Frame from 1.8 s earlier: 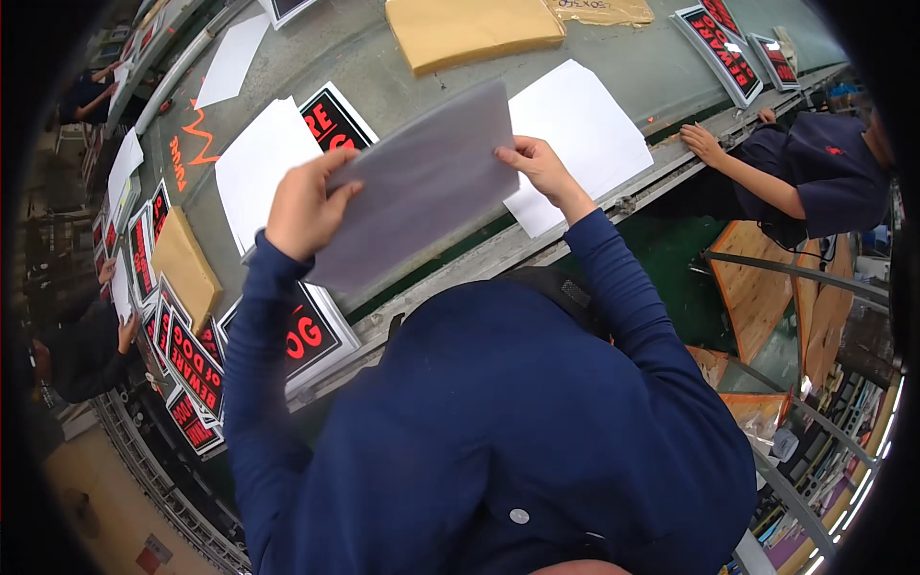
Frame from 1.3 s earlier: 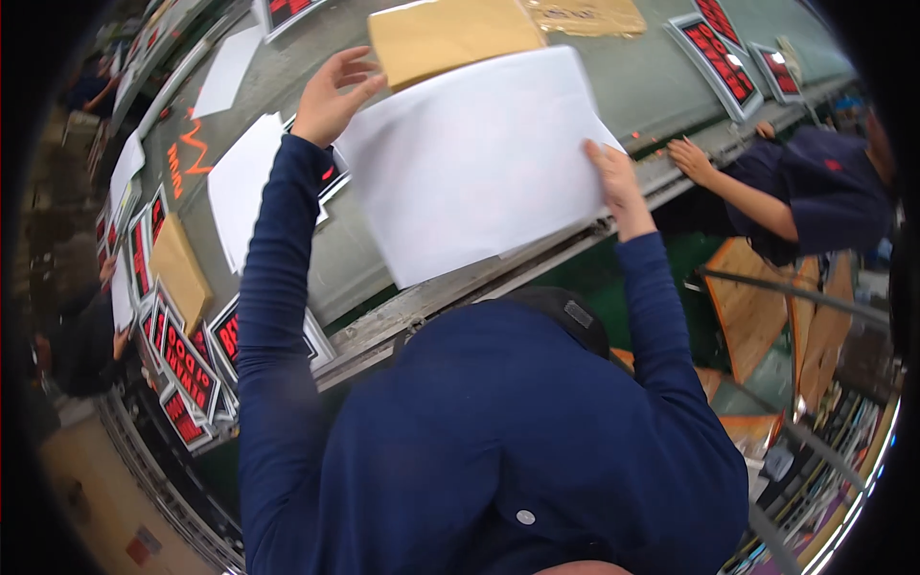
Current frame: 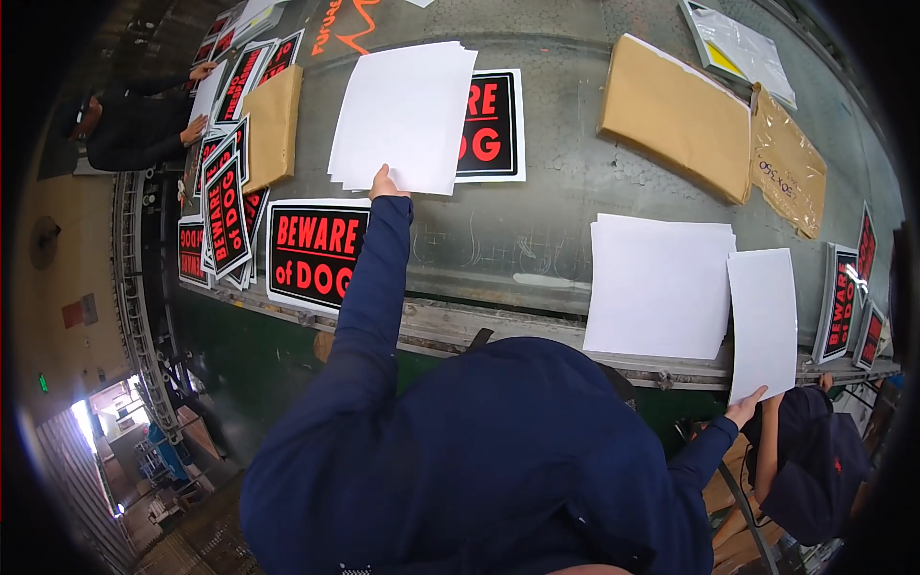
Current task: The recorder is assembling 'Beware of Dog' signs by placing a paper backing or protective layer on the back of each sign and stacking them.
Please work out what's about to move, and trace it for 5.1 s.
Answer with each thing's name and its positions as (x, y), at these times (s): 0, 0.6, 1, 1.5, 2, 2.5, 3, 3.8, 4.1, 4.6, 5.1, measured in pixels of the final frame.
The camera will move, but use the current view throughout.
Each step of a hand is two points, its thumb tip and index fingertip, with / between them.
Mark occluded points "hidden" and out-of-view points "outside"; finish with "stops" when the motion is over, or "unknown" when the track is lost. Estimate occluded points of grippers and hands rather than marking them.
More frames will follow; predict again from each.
stack of signs with white backing: (762, 323) (757, 342) (759, 344) (779, 301) stops
stack of white paper sheets: (404, 118) (409, 120) (414, 119) (411, 121) (434, 59) (705, 45) (678, 128) (684, 131) stops
bunch of Beware of Dog signs: (486, 126) (486, 126) (486, 126) (486, 126) (486, 126) (486, 126) (486, 126) (418, 130) (417, 116) stops
left hand: (380, 162)/(391, 158) (390, 158)/(393, 172) (362, 158)/(334, 165) (362, 150)/(355, 155) (369, 89)/(371, 92) (617, 37)/(614, 32) (621, 146)/(608, 135) (349, 128)/(339, 139) (360, 119)/(342, 138) stops
right hand: (767, 386)/(756, 384) (758, 395)/(754, 397) (757, 402)/(755, 400) (771, 441)/(762, 460) (805, 403)/(815, 414) (733, 321)/(747, 311) (680, 291)/(684, 277) (483, 156)/(515, 146) (485, 157)/(512, 150) (493, 149)/(500, 148) (491, 149)/(494, 148)

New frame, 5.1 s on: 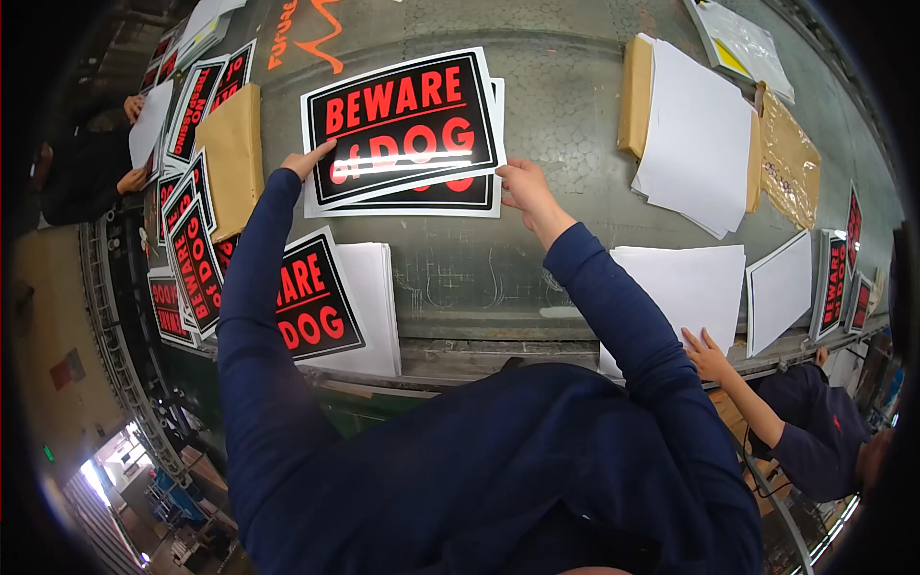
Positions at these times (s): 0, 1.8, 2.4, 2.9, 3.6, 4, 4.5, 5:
bunch of Beware of Dog signs: (402, 129) (408, 129) (406, 122) (619, 224) (781, 208) (778, 170) (801, 183) (799, 179)
left hand: (333, 142)/(319, 162) (306, 129)/(315, 140) (301, 126)/(301, 146) (513, 234)/(498, 215) (757, 198)/(746, 188) (758, 162)/(743, 163) (781, 143)/(771, 134) (675, 304)/(639, 283)
right hand: (500, 167)/(499, 163) (487, 192)/(501, 186) (503, 115)/(490, 127) (689, 209)/(679, 210) (817, 215)/(811, 221) (814, 183)/(810, 188) (822, 236)/(823, 230) (754, 290)/(776, 284)

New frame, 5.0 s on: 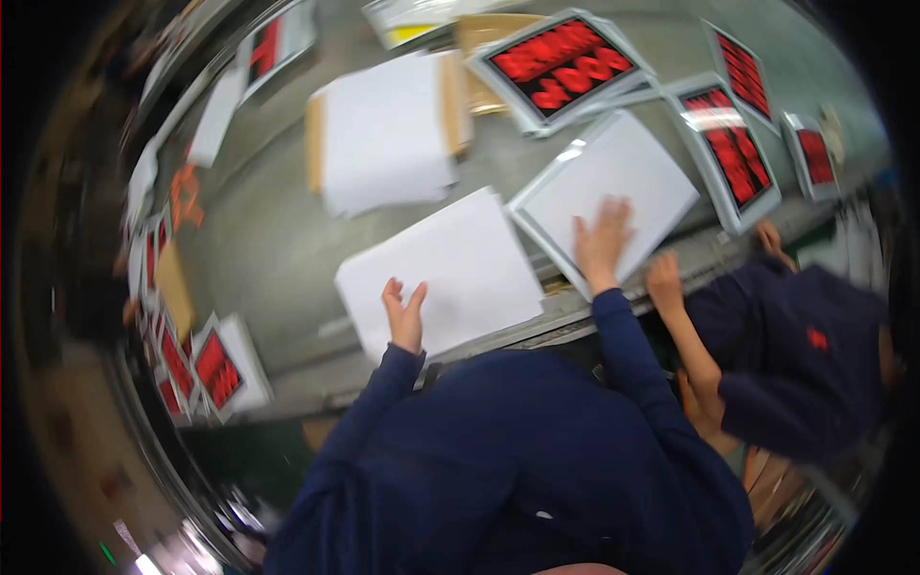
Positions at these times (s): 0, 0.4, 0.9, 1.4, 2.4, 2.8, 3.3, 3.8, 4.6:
single Beware of Dog sign: (217, 368) (217, 368) (217, 368) (217, 368) (241, 359) (239, 361) (222, 370) stops
thick stack of white-backed sheets: (247, 367) (247, 367) (247, 367) (253, 359) (242, 356) (241, 358) (221, 369) stops
left hand: (421, 285)/(394, 280) (333, 377)/(321, 385) (337, 459)/(339, 474) (249, 418)/(234, 425) (218, 374)/(223, 364) (227, 378)/(227, 365) (198, 390)/(191, 379) (187, 388)/(183, 380) (178, 384)/(176, 376)
right hand: (582, 219)/(611, 195) (518, 237)/(521, 208) (320, 356)/(307, 346) (241, 320)/(235, 306) (276, 320)/(287, 303) (266, 341)/(277, 324) (226, 361)/(217, 351) (244, 367)/(234, 355) (224, 369)/(213, 356)

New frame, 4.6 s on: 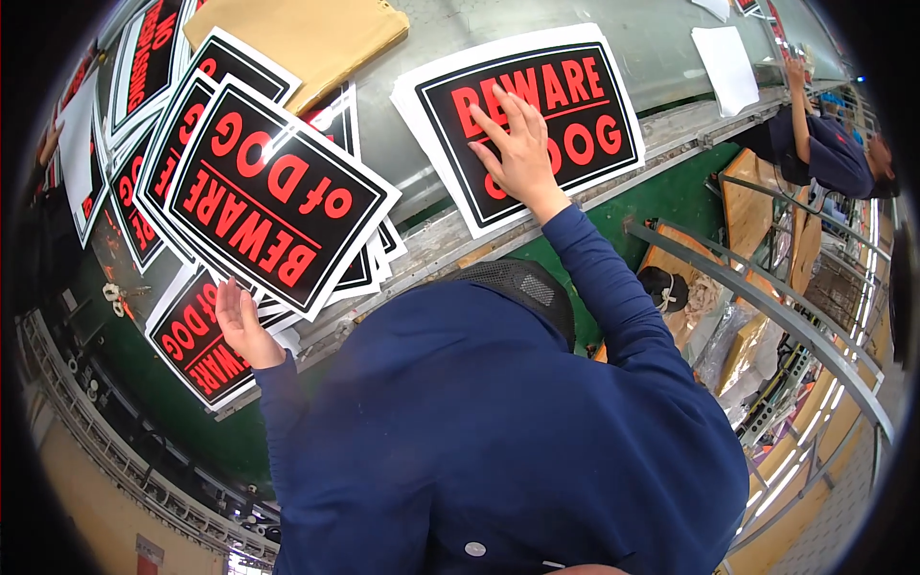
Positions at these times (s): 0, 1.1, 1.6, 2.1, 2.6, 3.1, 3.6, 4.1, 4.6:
bunch of Beware of Dog signs: (276, 194) (258, 145) (238, 175) (272, 160) (251, 161) outside outside stops
bunch of Beware of Dog signs: (356, 266) (356, 266) (356, 266) (356, 266) (356, 266) (356, 266) (292, 205) (300, 196) (302, 184)
left hand: (242, 295)/(224, 284) (172, 225)/(168, 233) (165, 225)/(180, 207) (223, 290)/(251, 246) (300, 256)/(307, 238) (208, 244)/(184, 249) (225, 209)/(194, 227) (231, 208)/(208, 206) (201, 292)/(194, 287)
right hand: (479, 145)/(476, 107) (328, 83)/(321, 83) (302, 119)/(312, 121) (371, 118)/(354, 124) (332, 124)/(328, 124) outside outside (408, 216)/(419, 203) (368, 209)/(378, 211)

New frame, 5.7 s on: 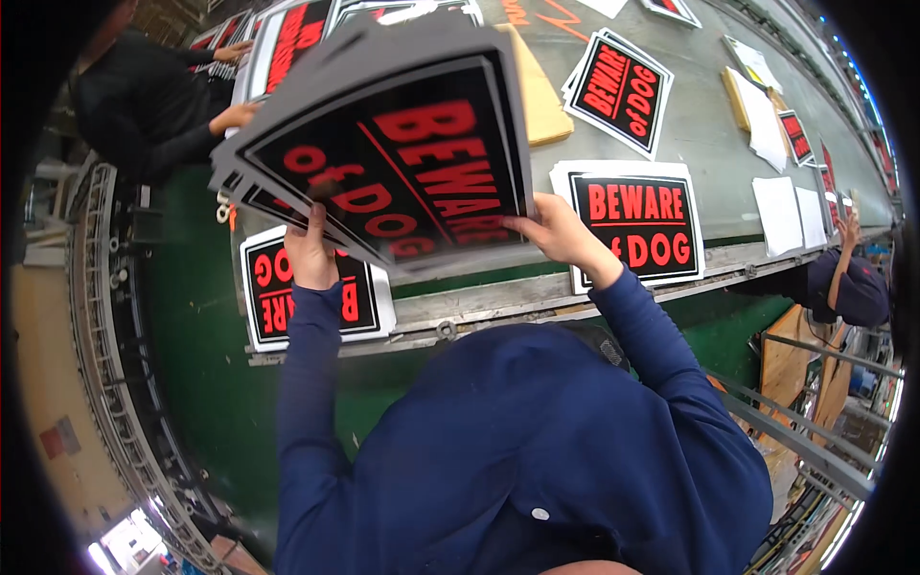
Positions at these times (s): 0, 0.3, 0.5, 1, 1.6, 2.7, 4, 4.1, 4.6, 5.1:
bunch of Beware of Dog signs: (381, 151) (452, 156) (487, 187) (507, 194) (509, 174) (499, 159) (500, 170) (501, 170) (528, 99) (636, 66)
left hand: (317, 207)/(320, 200) (386, 196)/(361, 182) (410, 215)/(382, 196) (430, 230)/(390, 172) (415, 206)/(382, 164) (409, 200)/(347, 192) (408, 193)/(385, 175) (418, 193)/(399, 173) (436, 46)/(443, 68) (384, 48)/(409, 58)
right hand: (511, 228)/(507, 217) (534, 206)/(528, 186) (538, 211)/(539, 189) (572, 207)/(572, 158) (576, 183)/(576, 143) (645, 140)/(604, 133) (648, 165)/(576, 151) (640, 182)/(575, 150) (585, 181)/(581, 178) (673, 108)/(663, 110)

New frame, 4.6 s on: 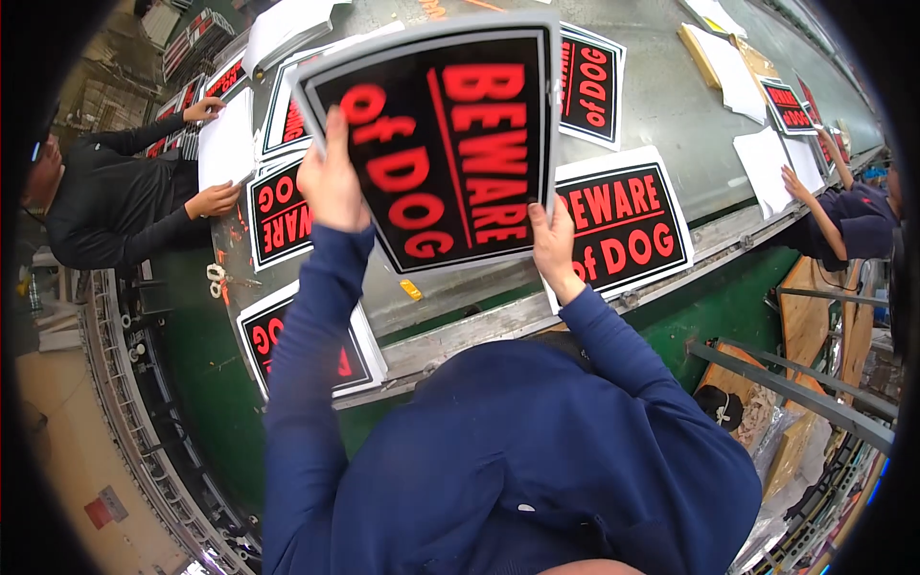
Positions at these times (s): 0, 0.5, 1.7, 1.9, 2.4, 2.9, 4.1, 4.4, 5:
bunch of Beware of Dog signs: (438, 147) (573, 55) (555, 84) stops
bunch of Beware of Dog signs: (283, 213) (283, 213) (319, 213) (318, 211) (246, 194) (427, 220) (468, 67) (565, 29) (582, 69)
left hand: (336, 118)/(352, 135) (297, 128)/(329, 122) (256, 221)/(255, 232) (258, 224)/(265, 228) (189, 241)/(193, 224) (215, 328)/(185, 225) (247, 53)/(262, 29) (225, 167)/(247, 138) (278, 268)/(289, 260)
right hand: (533, 203)/(532, 198) (626, 85)/(617, 89) (630, 129)/(636, 116) (614, 126)/(616, 111) (435, 156)/(436, 102) (497, 239)/(492, 220) (583, 148)/(575, 145) (636, 78)/(631, 75) (561, 113)/(567, 116)

